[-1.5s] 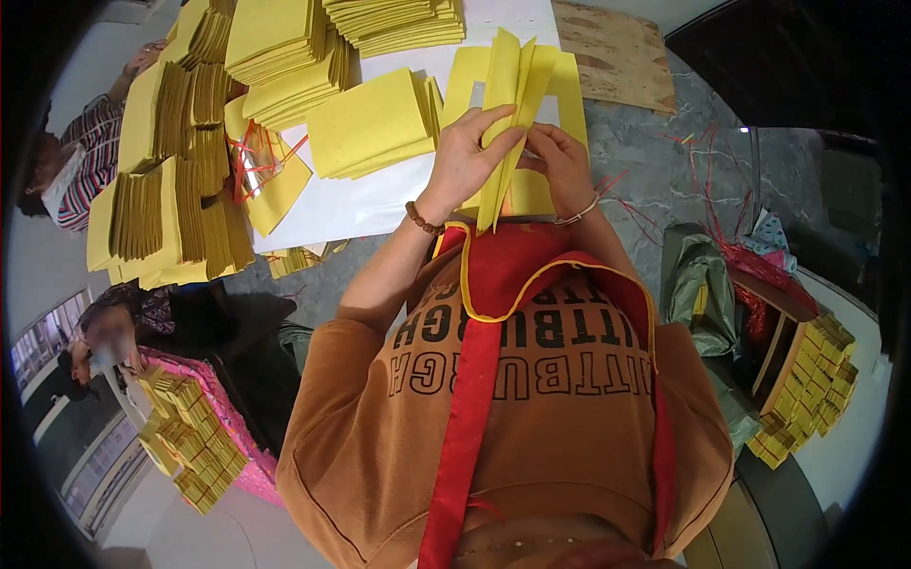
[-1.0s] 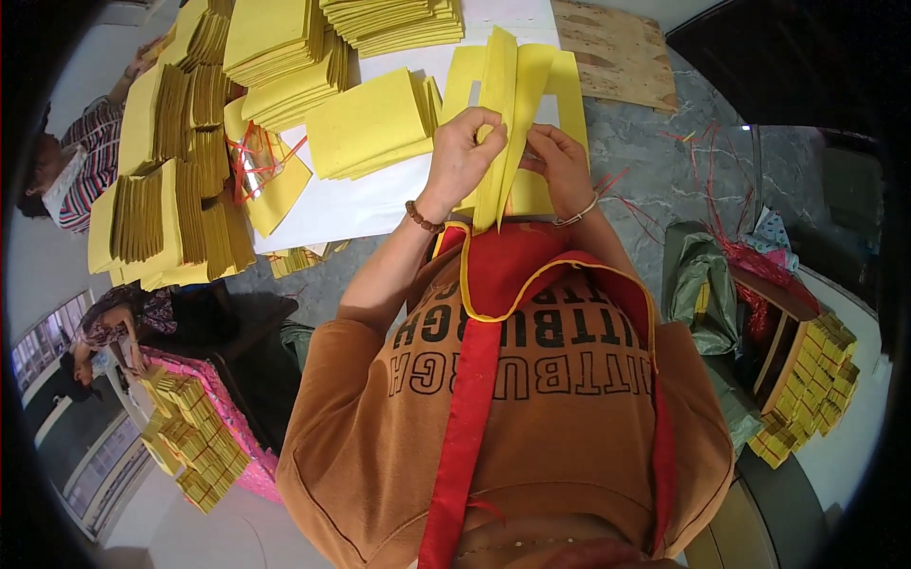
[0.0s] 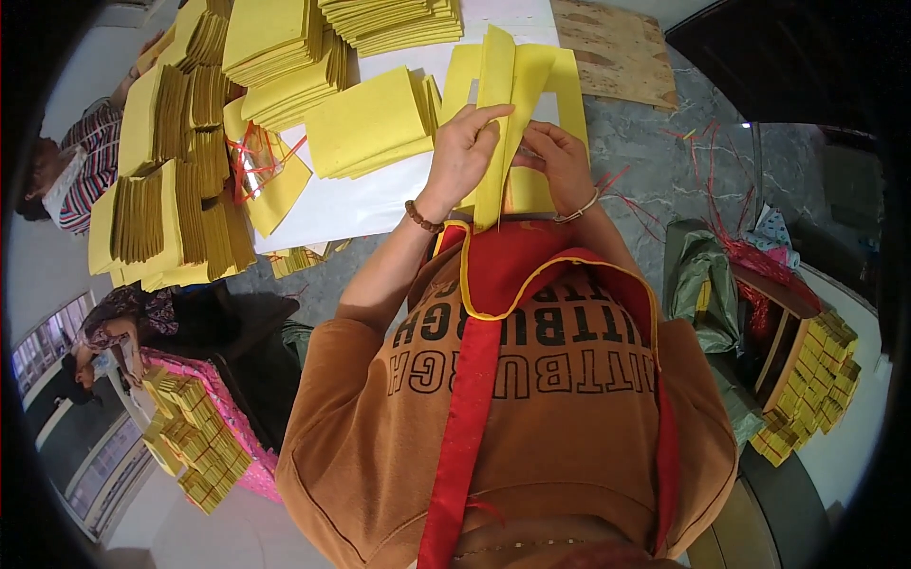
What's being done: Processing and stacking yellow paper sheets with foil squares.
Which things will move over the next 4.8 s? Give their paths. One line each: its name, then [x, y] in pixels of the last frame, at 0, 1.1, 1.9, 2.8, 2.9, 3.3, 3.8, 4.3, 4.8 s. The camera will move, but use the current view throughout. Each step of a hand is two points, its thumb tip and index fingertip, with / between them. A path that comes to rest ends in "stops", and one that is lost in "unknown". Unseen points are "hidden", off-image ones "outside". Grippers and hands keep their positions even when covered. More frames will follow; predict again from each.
bunch of yellow foil-square sheets: [503, 125] [507, 125] [506, 125] [503, 126] [507, 124] [486, 114] [280, 104] [111, 290] [145, 228]
single yellow sheet with foil square: hidden hidden hidden [526, 142] [530, 140] [522, 133] [483, 86] [218, 163] [277, 153]
left hand: [495, 128]/[509, 110] [514, 132]/[510, 110] [498, 127]/[504, 124] [509, 133]/[506, 114] [510, 137]/[506, 112] [483, 134]/[458, 65] [281, 151]/[200, 133] [143, 312]/[105, 352] [171, 259]/[125, 284]
right hand: [529, 130]/[515, 127] [531, 131]/[520, 128] [532, 128]/[525, 127] [535, 128]/[529, 127] [539, 125]/[534, 127] [534, 127]/[529, 121] [527, 84]/[508, 62] [256, 136]/[252, 126] [292, 188]/[296, 183]

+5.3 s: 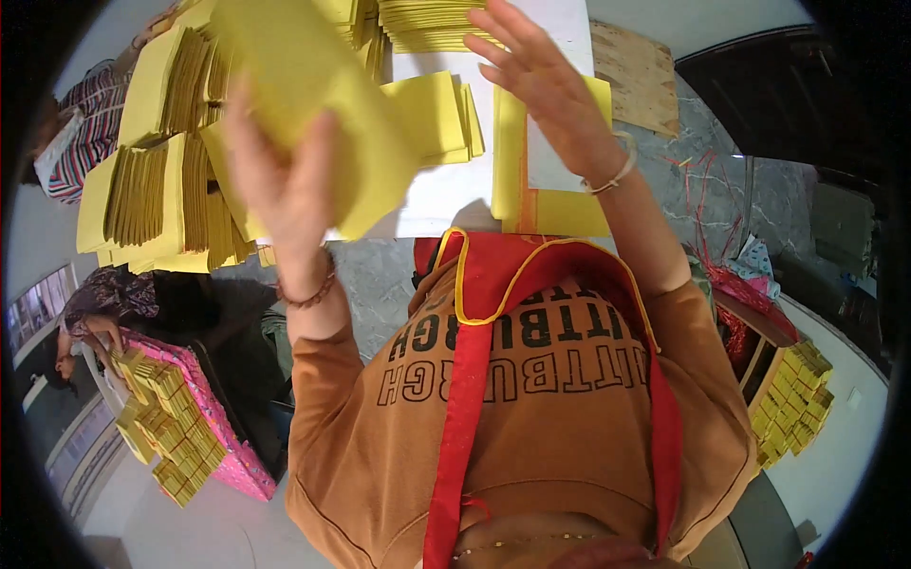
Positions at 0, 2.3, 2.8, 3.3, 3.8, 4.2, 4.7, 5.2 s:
bunch of yellow foil-square sheets: [320, 107] [556, 185] [558, 160] [551, 160] [556, 159] [552, 155] [553, 165] [535, 108]
left hand: [322, 113]/[258, 68] [523, 208]/[534, 190] [517, 171]/[511, 161] [520, 164]/[498, 125] [539, 186]/[542, 145] [559, 203]/[578, 166] [559, 203]/[577, 172] [513, 147]/[541, 107]
right hand: [508, 82]/[486, 9] [597, 226]/[596, 201] [586, 188]/[590, 165] [584, 188]/[594, 159] [584, 184]/[594, 156] [577, 190]/[594, 159] [596, 189]/[595, 168] [635, 173]/[633, 159]

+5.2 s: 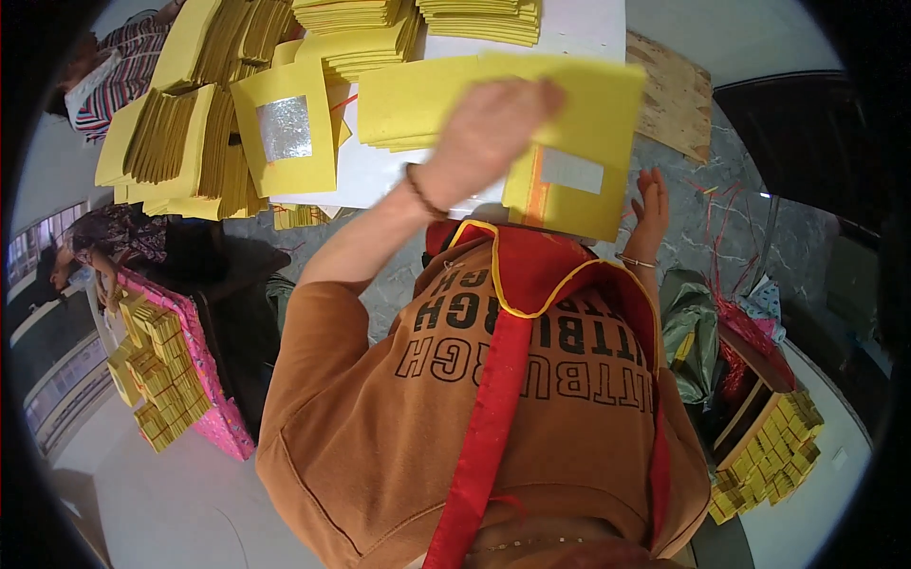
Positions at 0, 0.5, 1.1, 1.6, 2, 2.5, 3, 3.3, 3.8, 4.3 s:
bunch of yellow foil-square sheets: [555, 97] [423, 107] hidden hidden hidden hidden hidden hidden hidden hidden
stack of folded yellow sheets: [410, 102] [428, 114] [443, 111] [426, 122] [431, 130] [430, 118] [433, 111] [440, 119] [439, 122] [434, 114]
left hand: [530, 133]/[560, 96] [422, 144]/[421, 108] [410, 127]/[387, 115] [401, 145]/[397, 114] [412, 173]/[375, 109] [395, 130]/[379, 113] [392, 127]/[364, 110] [418, 160]/[389, 123] [362, 125]/[367, 102] [392, 150]/[361, 102]
right hand: [653, 183]/[654, 170] [459, 112]/[491, 88] [459, 115]/[477, 94] [458, 121]/[493, 81] [462, 148]/[470, 76] [446, 118]/[451, 91] [454, 130]/[457, 84] [459, 137]/[468, 93] [465, 132]/[472, 101] [456, 124]/[466, 90]

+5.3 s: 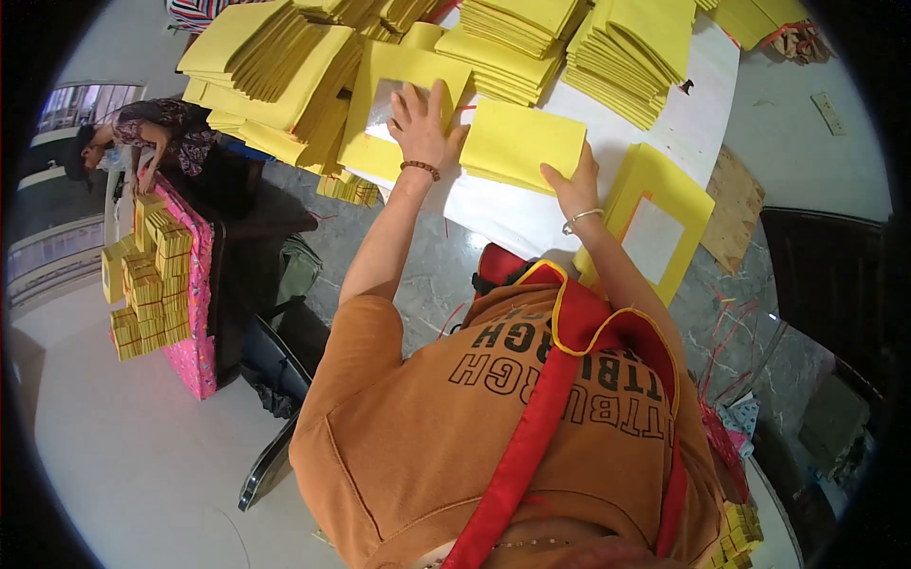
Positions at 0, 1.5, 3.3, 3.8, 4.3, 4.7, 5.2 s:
single yellow sheet with foil square: [397, 110] [407, 125] stops
stack of flat yellow foil-square sheets: [649, 235] [639, 234] [643, 231] [616, 279] stops
left hand: [459, 124]/[438, 85] [509, 179]/[554, 166] [610, 206]/[605, 177] [590, 270]/[604, 258] [602, 237]/[599, 237] [609, 236]/[608, 240] [586, 231]/[620, 222]
right hand: [544, 166]/[578, 135] [672, 277]/[671, 266] [673, 256]/[680, 238] [650, 286]/[650, 274] [663, 291]/[659, 267] [648, 281]/[657, 262] [654, 278]/[659, 261]

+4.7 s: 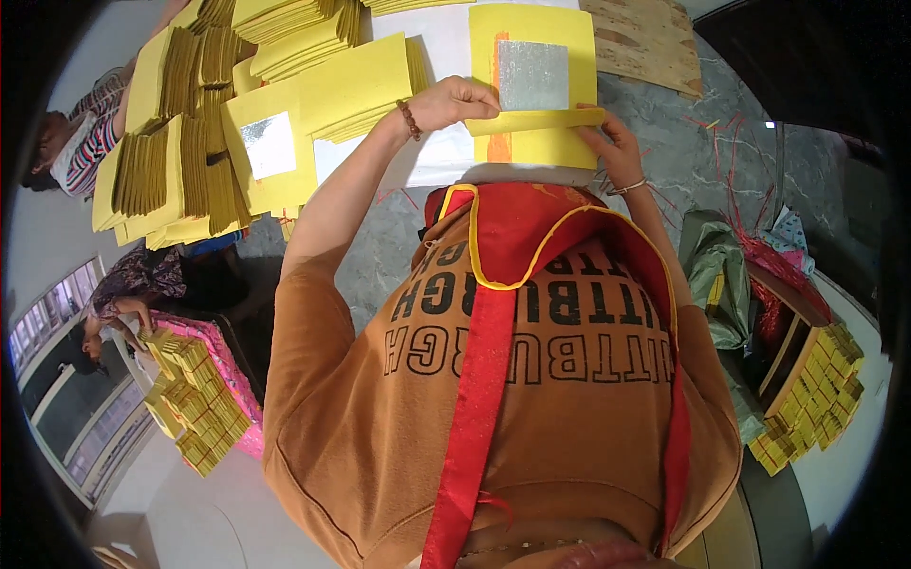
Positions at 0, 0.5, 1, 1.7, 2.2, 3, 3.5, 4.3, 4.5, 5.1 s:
bunch of yellow foil-square sheets: [534, 80] [534, 79] [542, 103] [537, 97] [535, 101] [511, 70] [363, 84] [354, 81] stops
left hand: [497, 111]/[503, 115] [481, 122]/[505, 92] [487, 134]/[492, 125] [487, 101]/[474, 75] [533, 158]/[544, 117] [474, 91]/[495, 52] [357, 116]/[368, 78] [466, 151]/[486, 103] [493, 160]/[510, 131] [500, 159]/[517, 126]
right hand: [582, 133]/[580, 109] [586, 126]/[582, 106] [578, 157]/[572, 144] [574, 119]/[590, 86] [544, 147]/[556, 100] [626, 130]/[625, 104] [597, 131]/[593, 111] [560, 152]/[562, 122] [567, 144]/[566, 120] [606, 116]/[600, 88]

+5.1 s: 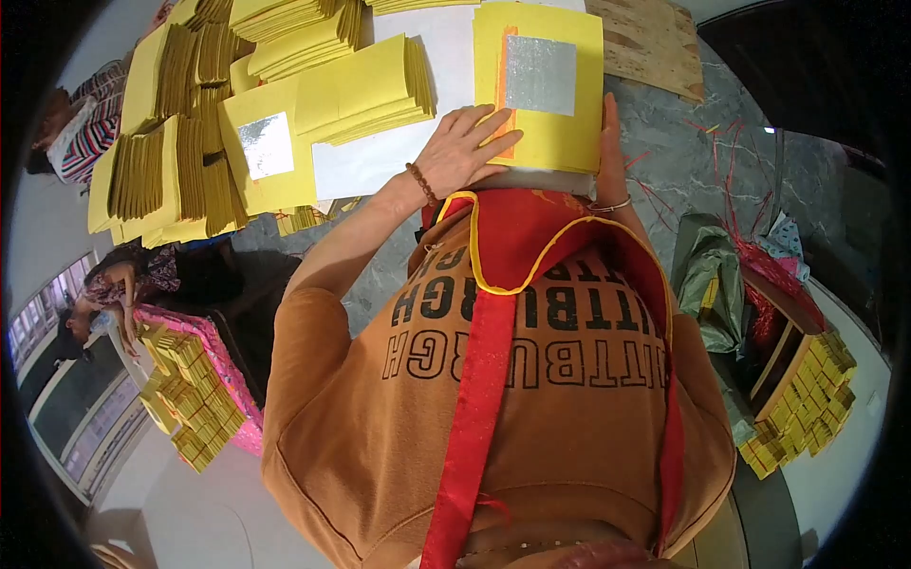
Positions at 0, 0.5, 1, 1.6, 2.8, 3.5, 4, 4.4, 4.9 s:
bunch of yellow foil-square sheets: hidden [533, 84] [534, 83] [534, 81] [540, 104] [537, 91] stops
left hand: [499, 166]/[518, 133] [494, 165]/[506, 139] [501, 132]/[500, 127] [491, 130]/[495, 130] [482, 129]/[491, 116] [487, 88]/[479, 81] [538, 148]/[545, 104] [531, 141]/[553, 115] [527, 118]/[545, 87]
right hand: [608, 126]/[602, 96] [605, 131]/[585, 103] [619, 134]/[582, 113] [621, 129]/[584, 112] [573, 163]/[571, 140] [574, 110]/[588, 84] [562, 121]/[584, 93] [581, 134]/[587, 113] [622, 120]/[631, 107]

